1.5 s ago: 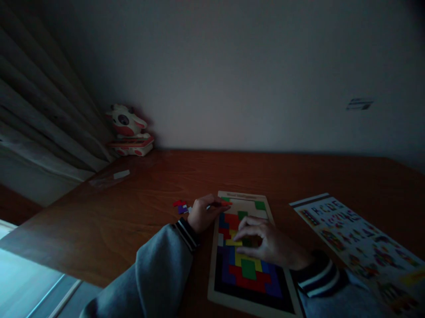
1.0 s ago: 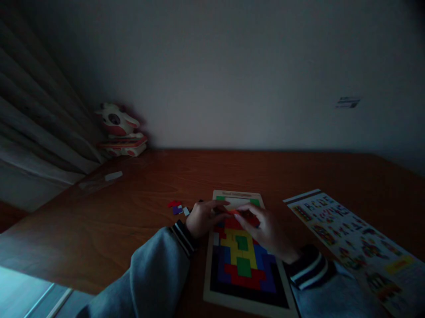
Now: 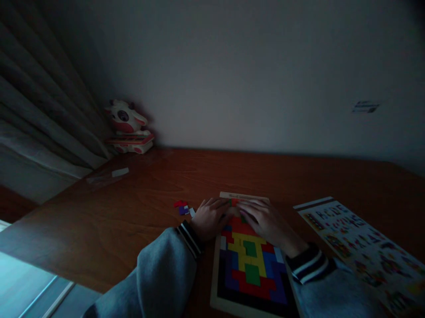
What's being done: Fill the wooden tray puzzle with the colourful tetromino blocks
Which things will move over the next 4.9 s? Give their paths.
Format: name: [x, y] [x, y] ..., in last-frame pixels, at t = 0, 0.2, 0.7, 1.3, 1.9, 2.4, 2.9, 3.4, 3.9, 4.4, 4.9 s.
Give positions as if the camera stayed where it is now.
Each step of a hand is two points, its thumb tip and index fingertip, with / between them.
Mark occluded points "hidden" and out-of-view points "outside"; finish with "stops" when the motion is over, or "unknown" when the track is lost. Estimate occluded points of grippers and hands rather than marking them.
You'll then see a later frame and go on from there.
red puzzle block: [180, 204] [180, 204] [180, 204] hidden hidden [195, 206] [254, 195] [257, 203] [255, 202] [248, 207] [239, 204]
purple puzzle block: [183, 210] [183, 210] [183, 210] [183, 210] hidden hidden hidden hidden hidden hidden [228, 205]
left hand: [232, 216]/[233, 207] [232, 216]/[233, 206] [215, 210]/[218, 201] [188, 217]/[192, 207] [188, 216]/[191, 207] [190, 212]/[192, 206] [222, 201]/[224, 197] [227, 204]/[230, 202] [226, 203]/[229, 202] [227, 204]/[229, 203] [229, 208]/[231, 205]
right hand: [243, 212]/[235, 207] [242, 215]/[234, 209] [246, 212]/[240, 208] [209, 226]/[204, 216] [189, 217]/[191, 214] [193, 208]/[194, 211] [260, 200]/[256, 197] [265, 206]/[261, 201] [264, 205]/[261, 204] [257, 210]/[253, 206] [244, 207]/[239, 202]

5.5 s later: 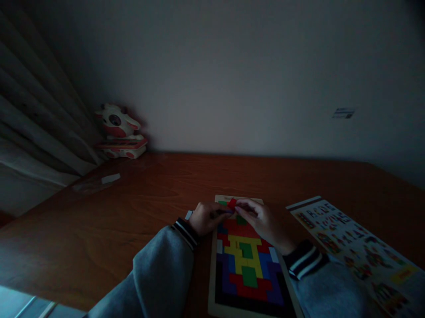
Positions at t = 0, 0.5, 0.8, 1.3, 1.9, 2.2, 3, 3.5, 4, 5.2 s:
left hand: [229, 214]/[231, 212] [231, 219]/[234, 217] [232, 217]/[235, 215] [228, 212]/[231, 209] [229, 218]/[232, 216] [231, 221]/[233, 218] [229, 220]/[232, 218] [228, 214]/[229, 213] [219, 199]/[217, 204] [221, 202]/[218, 207]
right hand: [237, 208]/[234, 204] [236, 211]/[234, 201] [239, 204]/[241, 205] [237, 205]/[233, 201] [236, 210]/[231, 205] [239, 213]/[233, 211] [243, 214]/[234, 207] [242, 210]/[238, 208] [252, 201]/[245, 204] [249, 204]/[242, 205]

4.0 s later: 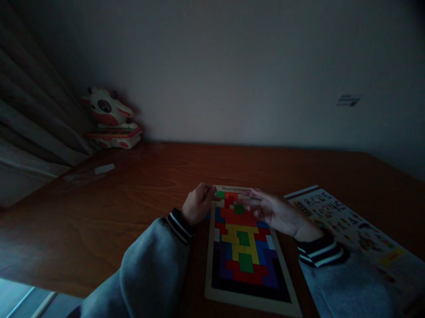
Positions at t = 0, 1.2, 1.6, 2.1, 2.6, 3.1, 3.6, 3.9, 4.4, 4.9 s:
red puzzle block: [230, 200] [230, 200] [229, 198] [226, 199] [232, 193] [260, 186] [262, 187] [251, 190] [239, 194] [249, 192]
left hand: [217, 189]/[215, 193] [219, 192]/[216, 196] [224, 193]/[221, 198] [219, 192]/[216, 195] [226, 191]/[224, 197] [237, 211]/[239, 211] [239, 223]/[245, 220] stops
right hand: [250, 190]/[243, 194] [247, 193]/[240, 194] [243, 196]/[234, 195] [244, 195]/[237, 194] [242, 194]/[236, 190] [251, 188]/[249, 186] [258, 183]/[256, 185] [250, 190]/[249, 183] [245, 190]/[242, 189] [254, 191]/[253, 190]

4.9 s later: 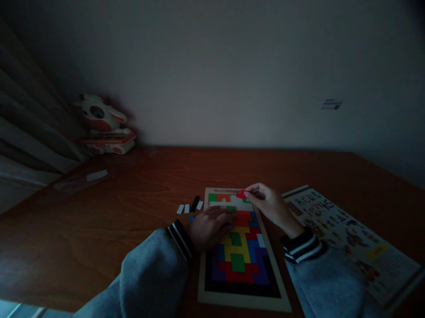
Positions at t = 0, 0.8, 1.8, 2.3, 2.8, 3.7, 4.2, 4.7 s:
red puzzle block: [242, 194] [239, 199] [235, 204] [230, 201] [234, 203] [234, 204] [236, 206] [236, 206]
purple puzzle block: hidden hidden hidden hidden hidden hidden [205, 188] [226, 202]
left hand: [232, 228]/[236, 221] [233, 229]/[236, 221] [233, 229]/[237, 223] [233, 229]/[233, 229] [233, 228]/[234, 229] [222, 210]/[227, 202] [206, 187]/[209, 190] [223, 204]/[222, 203]
right hand: [246, 193]/[246, 192] [243, 199]/[238, 197] [240, 207]/[232, 206] [234, 208]/[224, 198] [238, 203]/[228, 198] [239, 208]/[228, 201] [234, 204]/[228, 199] [228, 203]/[226, 200]

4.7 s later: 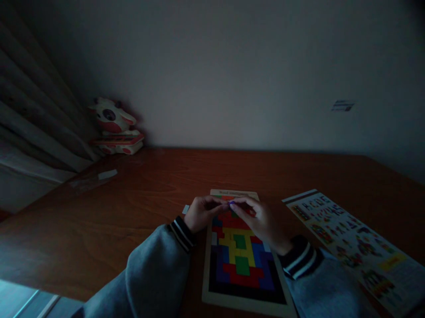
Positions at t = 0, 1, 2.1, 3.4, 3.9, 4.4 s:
purple puzzle block: [231, 204] [258, 183] [253, 186] [254, 185] [252, 187] [248, 189]
black bar puzzle block: [200, 204] [200, 204] [199, 205] [207, 194] [224, 208] [224, 210]
left hand: [229, 206]/[228, 205] [191, 180]/[190, 177] [203, 217]/[207, 202] [203, 200]/[205, 193] [218, 210]/[224, 209] [215, 210]/[221, 205]
right hand: [234, 205]/[231, 202] [262, 186]/[262, 184] [256, 190]/[254, 186] [260, 187]/[257, 186] [258, 188]/[255, 186] [255, 191]/[252, 189]

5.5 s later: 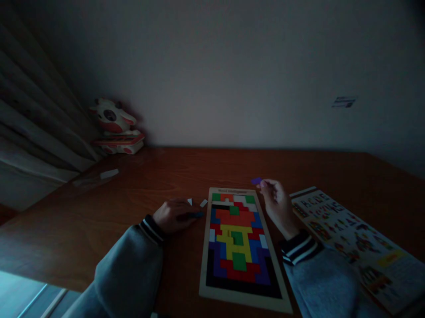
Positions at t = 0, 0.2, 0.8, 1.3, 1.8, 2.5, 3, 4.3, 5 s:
purple puzzle block: [256, 181] [255, 182] [245, 189] [233, 230] stops
blue puzzle block: [197, 215] [198, 205] [221, 192] [231, 202] [251, 185] [248, 195] [248, 192] [237, 198] hidden
left hand: [194, 217]/[201, 211] [196, 209]/[200, 202] [220, 196]/[223, 188] [229, 208]/[232, 198] [234, 211]/[238, 206] [233, 213]/[237, 211] [226, 201]/[231, 198] [228, 200]/[230, 196] [221, 201]/[228, 200]
right hand: [263, 184]/[262, 183] [261, 184]/[260, 183] [252, 190]/[248, 190] [237, 213]/[236, 212] [256, 187]/[255, 184] [252, 195]/[250, 192] [252, 192]/[250, 185] [242, 198]/[239, 194] [240, 206]/[240, 204]

